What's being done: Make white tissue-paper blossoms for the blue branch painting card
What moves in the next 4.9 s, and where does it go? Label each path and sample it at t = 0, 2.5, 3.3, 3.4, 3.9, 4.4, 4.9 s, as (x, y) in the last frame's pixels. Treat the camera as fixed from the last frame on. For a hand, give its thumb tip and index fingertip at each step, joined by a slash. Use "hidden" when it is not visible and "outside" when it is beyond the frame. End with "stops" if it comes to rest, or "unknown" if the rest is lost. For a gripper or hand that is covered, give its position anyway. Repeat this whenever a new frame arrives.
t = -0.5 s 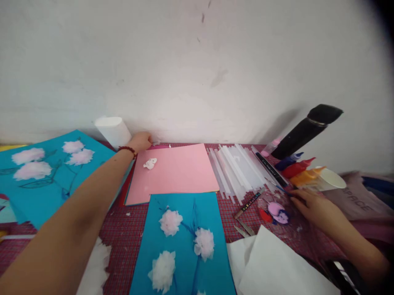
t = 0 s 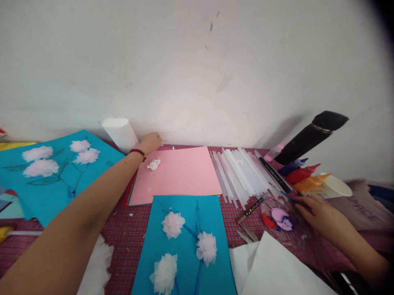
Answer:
small tissue scrap for dabbing paint: hidden hidden hidden hidden (316, 231) (297, 219) (291, 218)

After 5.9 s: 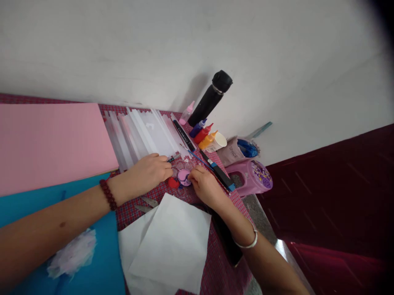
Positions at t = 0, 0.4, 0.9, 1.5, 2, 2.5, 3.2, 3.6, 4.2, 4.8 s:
left hand: (170, 177)/(167, 179) (171, 178)/(169, 180) (170, 181)/(166, 183) stops
right hand: (192, 177)/(189, 183) (197, 177)/(189, 180) (192, 178)/(188, 186) (197, 181)/(191, 187) (199, 179)/(198, 178) (196, 183)/(194, 185) (183, 182)/(180, 183) (190, 176)/(188, 180) (184, 180)/(185, 182) (191, 176)/(190, 180)

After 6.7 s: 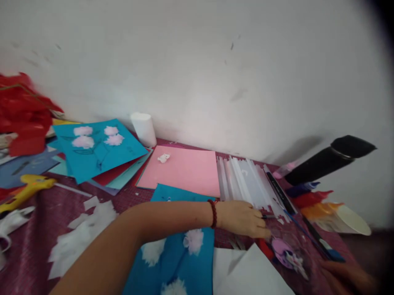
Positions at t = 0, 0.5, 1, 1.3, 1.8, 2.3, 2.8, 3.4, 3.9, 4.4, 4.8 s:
small tissue scrap for dabbing paint: (296, 262) (296, 262) (302, 265) (294, 259) (300, 259) (297, 258) (297, 256) (296, 255) (291, 252) (289, 252) (291, 256)
crumpled white tissue wad: (164, 157) (165, 158) (225, 194) (269, 240) (263, 233) (265, 227) (267, 228) (266, 229) (266, 227) (267, 225) (268, 224)
left hand: (261, 231)/(267, 238) (165, 159)/(168, 158) (225, 199)/(220, 195) (268, 240)/(266, 246) (272, 239)/(270, 237) (268, 230)/(269, 232) (270, 232)/(273, 233) (267, 231)/(269, 233) (267, 229)/(268, 235) stops

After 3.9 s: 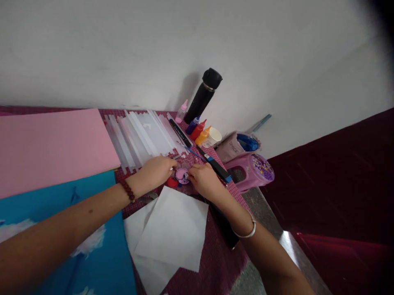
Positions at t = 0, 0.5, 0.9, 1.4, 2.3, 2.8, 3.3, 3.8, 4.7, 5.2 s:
small tissue scrap for dabbing paint: (187, 175) (186, 176) (186, 179) (199, 173) (196, 176) (207, 176) (214, 186) (213, 186) hidden hidden
crumpled white tissue wad: (171, 169) (171, 167) (171, 165) (171, 163) (58, 233) (40, 236) stops
left hand: (171, 170)/(174, 173) (172, 166)/(172, 173) (173, 168)/(173, 174) (182, 164)/(179, 165) (23, 255)/(52, 212) unknown
right hand: (188, 176)/(190, 180) (187, 175)/(189, 180) (187, 179)/(188, 182) (200, 173)/(199, 173) (199, 176)/(198, 174) (210, 174)/(209, 180) (212, 182)/(213, 186) (212, 180)/(217, 188) unknown

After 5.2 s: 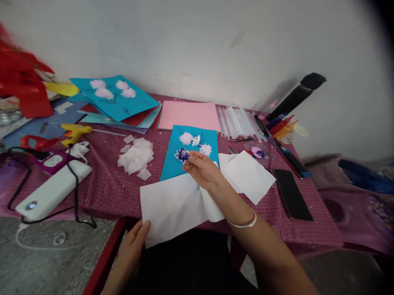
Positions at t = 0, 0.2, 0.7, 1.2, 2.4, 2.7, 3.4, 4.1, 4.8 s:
small tissue scrap for dabbing paint: (183, 156) (182, 157) (180, 159) (173, 170) hidden hidden hidden hidden hidden
white tissue roll: (211, 203) (212, 202) (211, 199) (220, 192) stops
torn white tissue sheet: (167, 211) (165, 211) (163, 197) (159, 178) (179, 182) (181, 171) (194, 178) (219, 178) (221, 173)
right hand: (187, 155)/(188, 156) (187, 156)/(188, 157) (184, 158)/(185, 159) (176, 171)/(179, 173) (181, 173)/(183, 172) (183, 187)/(180, 173) (221, 174)/(210, 169) (232, 172)/(226, 173) (231, 176)/(226, 180)

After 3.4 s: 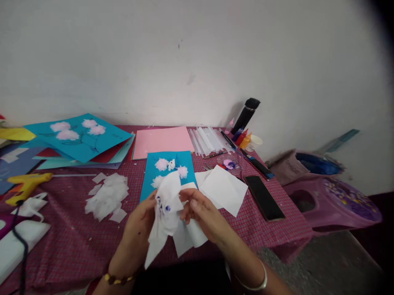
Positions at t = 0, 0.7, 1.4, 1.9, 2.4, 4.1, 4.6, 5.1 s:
torn white tissue sheet: (165, 211) (193, 202) (193, 198) (233, 183) hidden (242, 169) (243, 167) (246, 162)
right hand: (189, 201)/(181, 197) (203, 194)/(200, 195) (201, 199)/(198, 204) (229, 183)/(220, 182) unknown

